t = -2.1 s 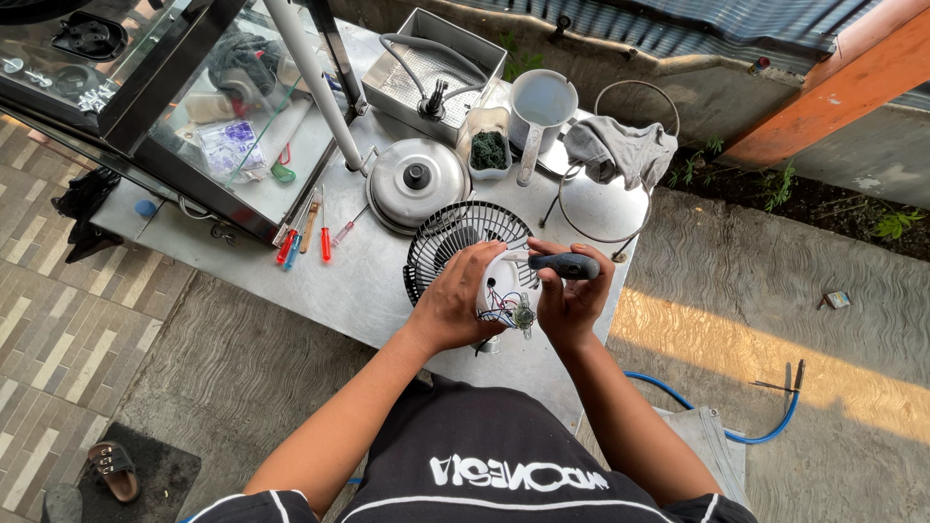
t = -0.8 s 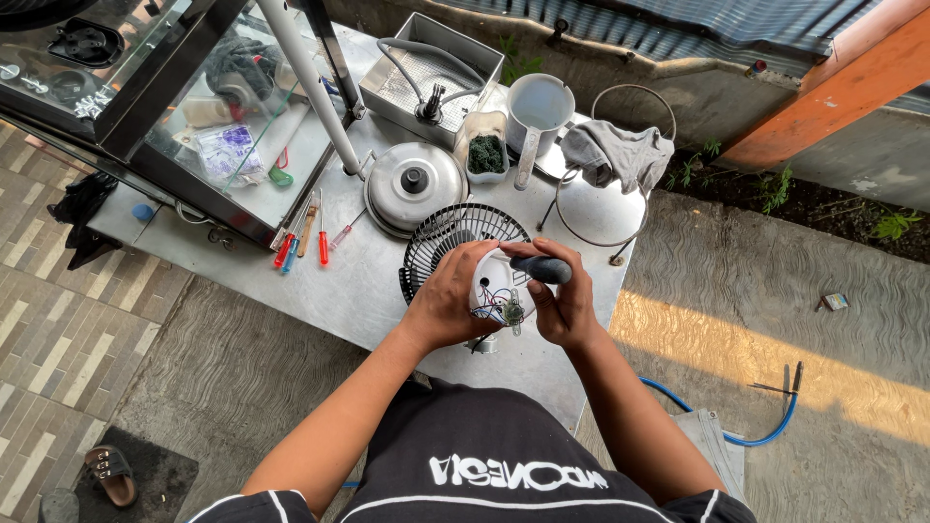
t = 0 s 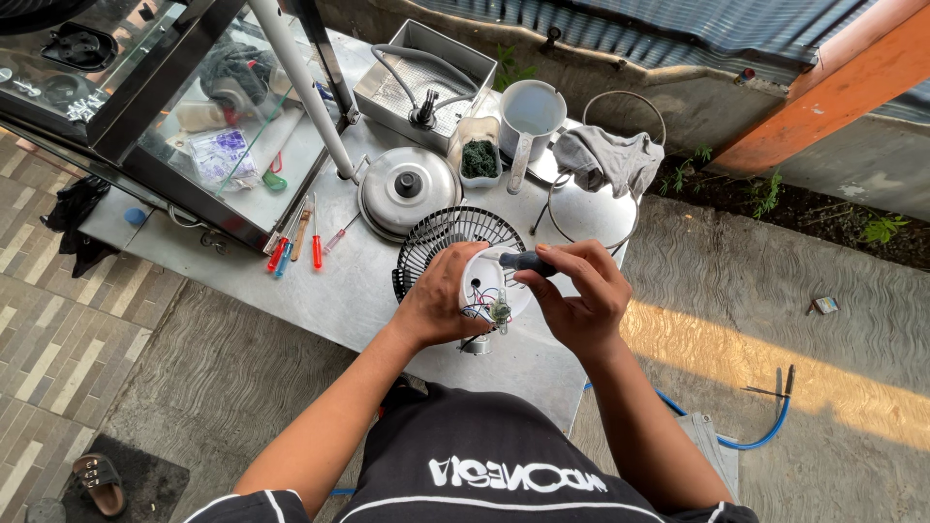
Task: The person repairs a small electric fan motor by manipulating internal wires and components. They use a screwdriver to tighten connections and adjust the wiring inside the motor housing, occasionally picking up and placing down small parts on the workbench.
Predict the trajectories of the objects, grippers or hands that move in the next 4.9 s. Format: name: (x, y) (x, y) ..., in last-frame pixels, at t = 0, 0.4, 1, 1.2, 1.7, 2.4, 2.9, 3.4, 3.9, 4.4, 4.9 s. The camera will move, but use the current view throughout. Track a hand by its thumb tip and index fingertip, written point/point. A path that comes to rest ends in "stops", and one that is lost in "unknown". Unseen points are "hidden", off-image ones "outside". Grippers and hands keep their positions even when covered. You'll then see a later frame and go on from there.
small fan with white housing and black grille: (474, 278) (475, 272) (471, 270) (468, 270) (464, 265) (459, 266) stops
black-handled screwdriver: (516, 260) (508, 253) (507, 253) (506, 243) (494, 237) (485, 253) (482, 243) (478, 239) (478, 240) (476, 246) (472, 249)
left hand: (494, 322)/(484, 246) (495, 311)/(486, 233) (493, 313)/(482, 234) (485, 308)/(473, 231) (474, 307)/(475, 228) (463, 313)/(474, 236) (460, 311)/(470, 234) (460, 312)/(469, 236) (458, 315)/(469, 236) stops
right hand: (514, 277)/(535, 247) (511, 268)/(516, 235) (512, 269)/(520, 238) (533, 248)/(528, 218) (510, 252)/(506, 216) (489, 269)/(497, 240) (493, 257)/(497, 224) (495, 253)/(492, 218) (495, 259)/(498, 222) (477, 268)/(484, 227) (472, 265)/(478, 229)

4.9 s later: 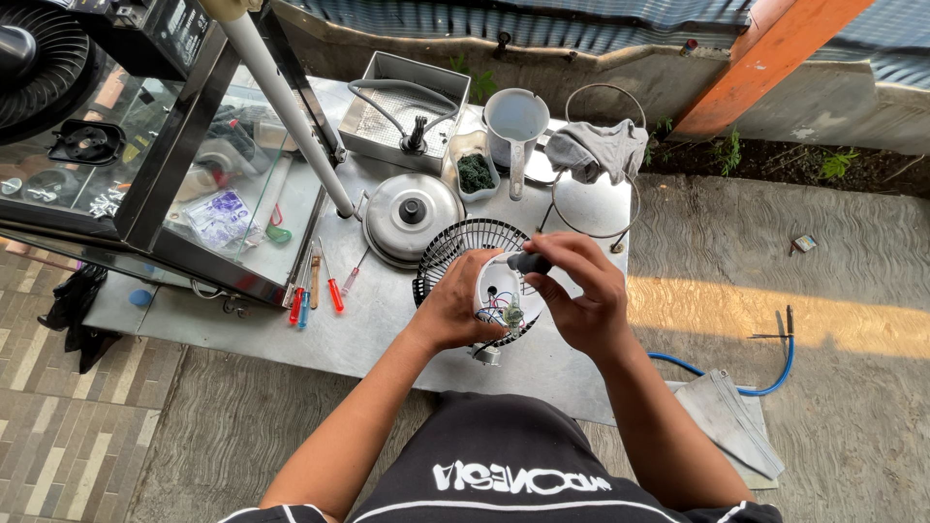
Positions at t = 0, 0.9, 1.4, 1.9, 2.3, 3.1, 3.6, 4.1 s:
black-handled screwdriver: (522, 261) (534, 281) (535, 287) (534, 287) (538, 283) (524, 280) (534, 278) (552, 285)
right hand: (522, 277)/(527, 241) (528, 287)/(543, 264) (539, 301)/(540, 262) (539, 299)/(543, 264) (539, 288)/(549, 263) (539, 300)/(529, 269) (528, 287)/(547, 270) (559, 303)/(566, 286)

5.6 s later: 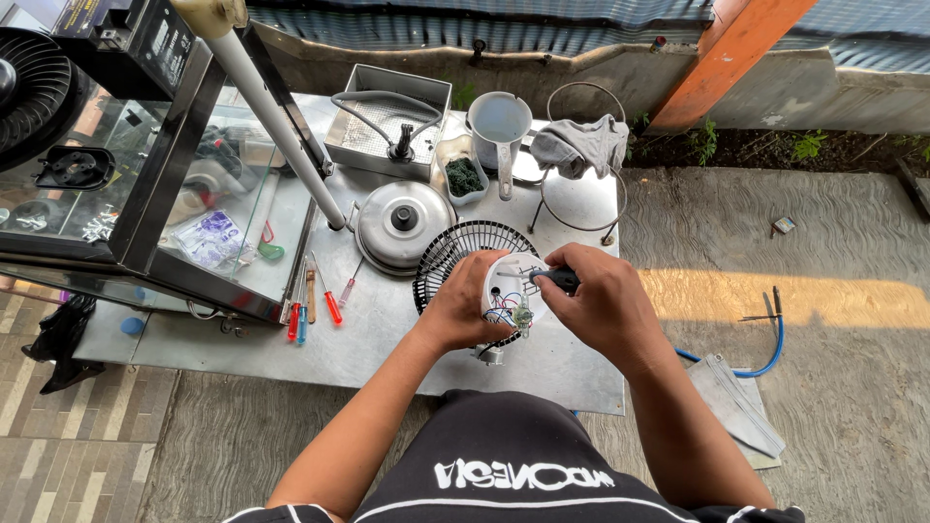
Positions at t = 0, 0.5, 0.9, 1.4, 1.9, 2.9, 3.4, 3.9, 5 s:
small fan with white housing and black grille: (496, 285) (497, 285) (494, 283) (496, 280) (486, 283) (463, 291) (491, 316) stops
black-handled screwdriver: (546, 276) (550, 270) (553, 269) (574, 268) (606, 262) (514, 254) (508, 258) (513, 267) (580, 280)
small metal screw: hidden hidden hidden hidden (525, 249) (445, 255) (435, 260) (440, 270) (531, 274)
left hand: (511, 331)/(506, 254) (514, 330)/(509, 251) (512, 328)/(507, 249) (522, 330)/(501, 243) (494, 329)/(475, 249) (462, 344)/(409, 268) (451, 340)/(402, 262) (441, 280)/(444, 266) (530, 283)/(527, 273)
right hand: (540, 280)/(552, 266) (544, 271)/(559, 264) (547, 270)/(559, 263) (581, 261)/(589, 258) (645, 253)/(647, 254) (548, 239)/(550, 242) (538, 246)/(541, 247) (542, 253)/(544, 256) (588, 298)/(596, 289)

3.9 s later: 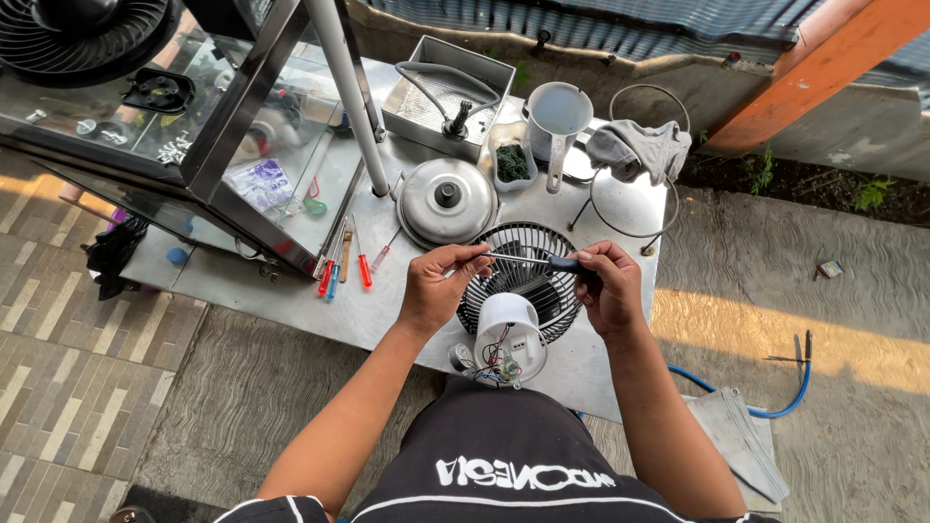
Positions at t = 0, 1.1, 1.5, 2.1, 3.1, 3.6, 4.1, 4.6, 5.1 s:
black-handled screwdriver: (555, 263) (611, 288) (610, 289) hidden (623, 307) stops
small metal screw: (485, 253) (578, 271) (588, 288) (500, 326) (280, 367) (230, 300) (181, 204) hidden hidden
left hand: (485, 263)/(489, 250) (575, 281)/(574, 270) (582, 301)/(586, 286) (498, 335)/(495, 309) (275, 374)/(261, 363) (227, 309)/(229, 296) (177, 213)/(171, 207) (193, 214)/(193, 205) (311, 290)/(311, 287)
right hand: (587, 253)/(589, 257) (617, 308)/(627, 300) (616, 301)/(626, 291) (563, 284)/(560, 275) (300, 371)/(297, 364) (270, 268)/(287, 278) (254, 167)/(260, 157) (280, 170)/(281, 165) (412, 298)/(406, 290)

